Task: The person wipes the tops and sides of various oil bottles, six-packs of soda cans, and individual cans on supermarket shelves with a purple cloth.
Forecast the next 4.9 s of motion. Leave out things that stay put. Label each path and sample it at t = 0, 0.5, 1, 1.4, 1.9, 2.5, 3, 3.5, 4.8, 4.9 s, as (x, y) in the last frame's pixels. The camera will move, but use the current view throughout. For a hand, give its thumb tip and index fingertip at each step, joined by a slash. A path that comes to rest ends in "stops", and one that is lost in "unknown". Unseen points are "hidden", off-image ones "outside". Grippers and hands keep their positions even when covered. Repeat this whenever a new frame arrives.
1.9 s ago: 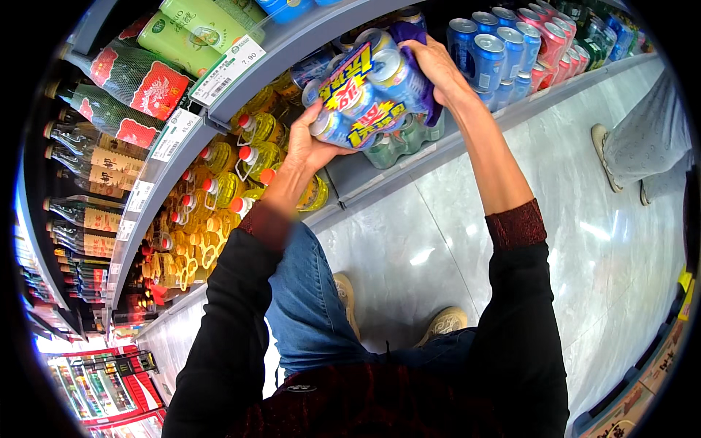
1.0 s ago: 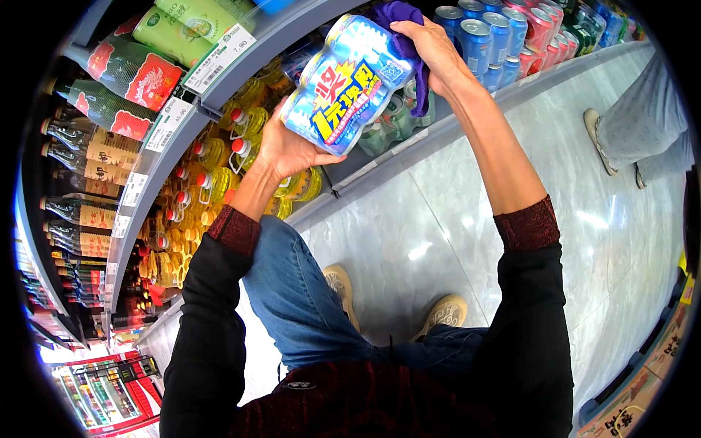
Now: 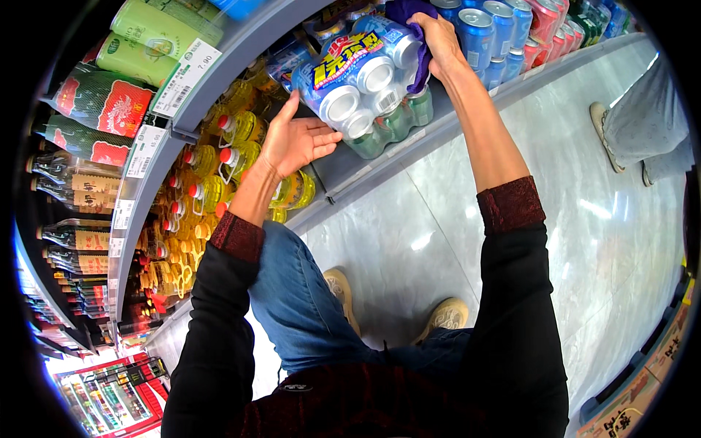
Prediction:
purple cloth: (412, 22) (401, 30) (436, 31) (428, 71) (443, 67) (447, 88) (387, 73) (348, 77) (267, 46) (336, 12)
blue six-pack of cans with yellow promo lettering: (357, 72) (350, 75) (361, 73) (362, 73) (369, 71) (367, 73) (363, 63) (365, 58) (366, 67) (366, 67)
left hand: (292, 90)/(334, 124) (315, 50)/(313, 48) (338, 65)/(331, 55) (332, 65)/(326, 57) (333, 61)/(326, 55) (329, 64)/(322, 54) (348, 67)/(341, 42) (344, 67)/(344, 42) (354, 62)/(345, 38) (358, 63)/(350, 40)
right hand: (410, 17)/(407, 17) (384, 42)/(406, 22) (417, 39)/(446, 24) (408, 86)/(433, 78) (415, 72)/(441, 68) (459, 86)/(463, 69) (355, 82)/(397, 72) (352, 74)/(356, 60) (284, 59)/(268, 31) (350, 0)/outside

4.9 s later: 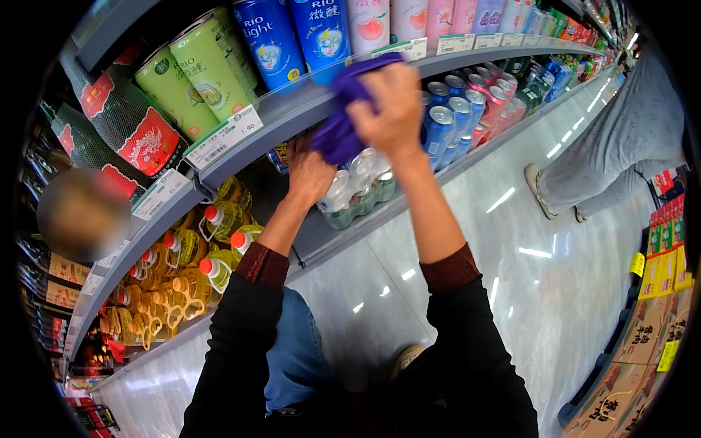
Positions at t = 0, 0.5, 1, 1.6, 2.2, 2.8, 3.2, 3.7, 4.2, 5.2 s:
purple cloth: (350, 106) (270, 139) (467, 131) (483, 109) (450, 112) (447, 118) (441, 124) (442, 124) (451, 114) (463, 106)
left hand: (343, 144)/(337, 121) (325, 143)/(319, 127) (348, 134)/(348, 114) (433, 99)/(418, 83) (438, 106)/(424, 86) (437, 107)/(423, 82) (432, 106)/(420, 83) (433, 116)/(417, 90) (430, 113)/(413, 88) (440, 108)/(420, 86)
right hand: (363, 97)/(365, 76) (296, 129)/(291, 114) (464, 102)/(460, 85) (500, 94)/(489, 83) (434, 74)/(436, 71) (429, 70)/(439, 69) (444, 91)/(445, 81) (421, 90)/(424, 79) (416, 93)/(424, 80) (414, 95)/(416, 89)

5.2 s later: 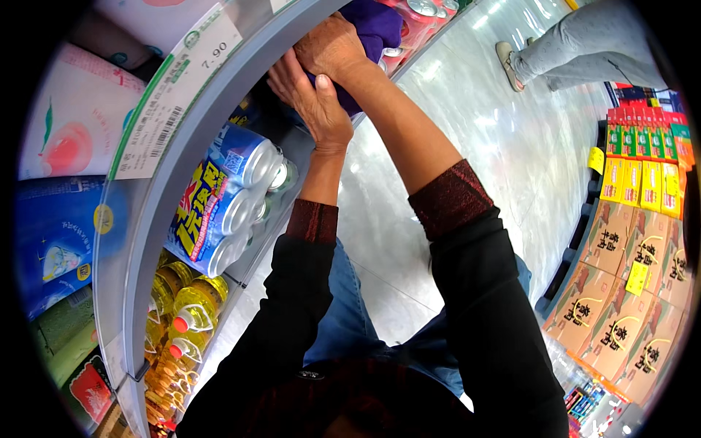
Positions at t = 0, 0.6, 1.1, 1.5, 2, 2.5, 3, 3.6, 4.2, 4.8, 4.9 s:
purple cloth: (367, 35) (332, 52) (315, 62) (290, 69) (323, 51) (410, 3) (372, 33) (371, 29) (383, 39) (423, 66) (441, 46)
blue six-pack of cans marked 6: (339, 81) (339, 81) (339, 81) (339, 81) (339, 81) (338, 52) (332, 58) (327, 55) (333, 55) (341, 62) (341, 60)
left hand: (325, 75)/(285, 42) (284, 76)/(251, 57) (252, 104)/(248, 95) (254, 98)/(257, 91) (261, 99)/(257, 94) (291, 55)/(285, 65) (309, 52)/(307, 60) (321, 52)/(311, 57) (328, 68)/(243, 64) (334, 73)/(260, 90) (333, 75)/(259, 93)
right hand: (287, 42)/(290, 29) (323, 12)/outside (270, 69)/(250, 59) (251, 66)/(236, 67) (322, 19)/outside outside (333, 4)/outside (317, 0)/outside outside (415, 33)/(395, 6) (431, 3)/outside

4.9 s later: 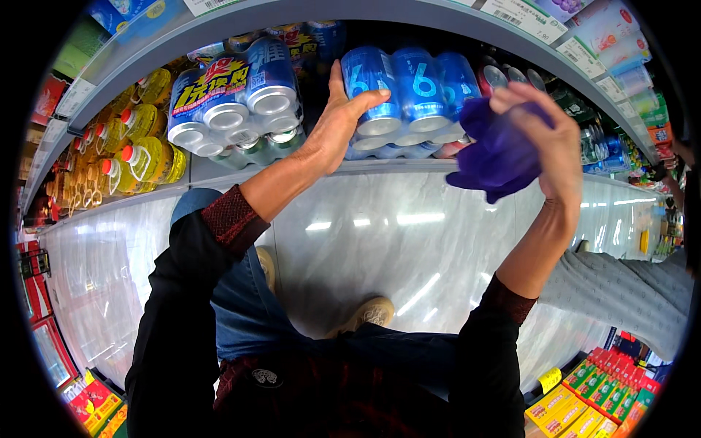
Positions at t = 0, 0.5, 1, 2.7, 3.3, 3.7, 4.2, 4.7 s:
purple cloth: (498, 151) (389, 86) (465, 88) (507, 123) (485, 137) (564, 158) (507, 165) (508, 149)
blue six-pack of cans marked 6: (409, 93) (414, 92) (403, 98) (405, 96) (402, 98) (409, 172) (404, 223) (401, 230)
left hand: (389, 94)/(338, 68) (369, 85)/(339, 66) (372, 84)/(348, 68) (402, 127)/(428, 57) (402, 132)/(411, 54) (389, 224)/(397, 112) (333, 214)/(388, 170) (326, 161)/(385, 170)
right hand: (519, 105)/(511, 82) (369, 96)/(373, 58) (419, 78)/(412, 51) (532, 101)/(523, 86) (504, 105)/(495, 90) (594, 159)/(575, 98) (513, 124)/(472, 99) (505, 156)/(434, 56)

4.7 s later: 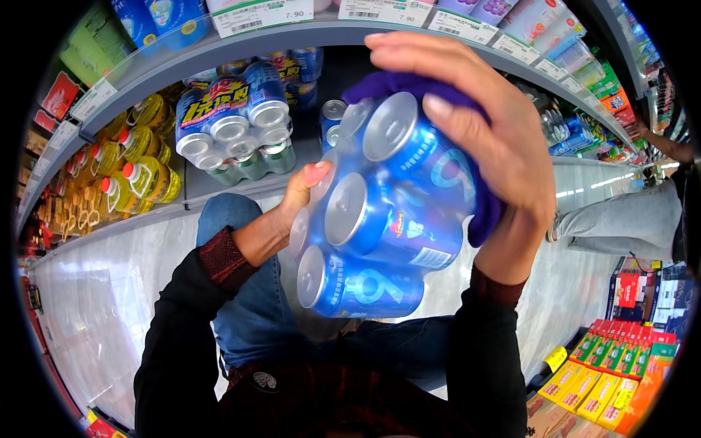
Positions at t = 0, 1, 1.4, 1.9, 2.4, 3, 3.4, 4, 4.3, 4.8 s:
purple cloth: (438, 104) (406, 236) (454, 117) (396, 133) (523, 142) (437, 106) (469, 176) (487, 169) (497, 165) (372, 212)
blue six-pack of cans marked 6: (383, 208) (301, 162) (354, 198) (373, 222) (388, 181) (392, 186) (399, 179) (425, 198) (420, 211) hidden
left hand: (317, 155)/(362, 164) (326, 149)/(369, 166) (339, 146)/(384, 165) (345, 153)/(390, 172) (333, 140)/(385, 157) (339, 141)/(388, 155) (335, 144)/(371, 148) (376, 168)/(381, 153) (361, 142)/(388, 165) unknown
right hand: (434, 104)/(390, 63) (375, 306)/(373, 301) (455, 107)/(439, 56) (432, 128)/(416, 90) (554, 155)/(529, 111) (457, 132)/(462, 91) (473, 184)/(431, 175) (516, 180)/(477, 156) (483, 185)/(459, 166) (343, 319)/(366, 247)

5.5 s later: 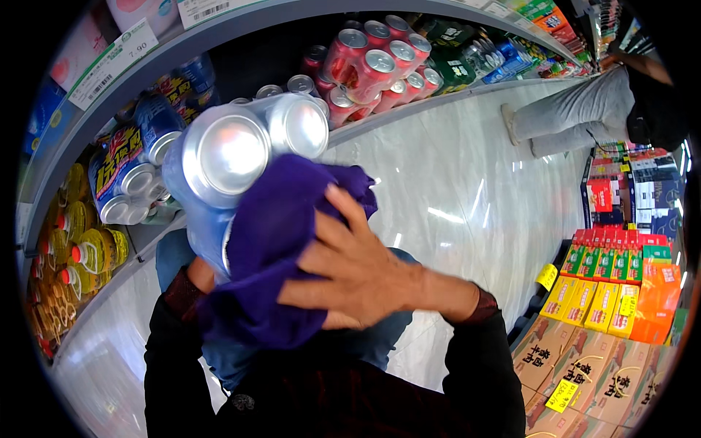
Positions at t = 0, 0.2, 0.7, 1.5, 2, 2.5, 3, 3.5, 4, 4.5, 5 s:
purple cloth: (279, 246) (291, 102) (271, 130) (282, 235) (365, 206) (396, 195) (323, 82) (387, 186) (479, 186) (465, 175) (459, 119)
blue six-pack of cans marked 6: hidden hidden hidden hidden hidden hidden hidden hidden (420, 145) (472, 113) (454, 68)
right hand: (303, 318)/(272, 267) (314, 170)/(301, 130) (298, 190)/(270, 131) (314, 325)/(272, 291) (367, 159)/(354, 157) (379, 264)/(354, 201) (339, 132)/(329, 108) (379, 252)/(383, 163) (454, 209)/(457, 168) (505, 144)/(488, 133) (491, 78)/(475, 76)

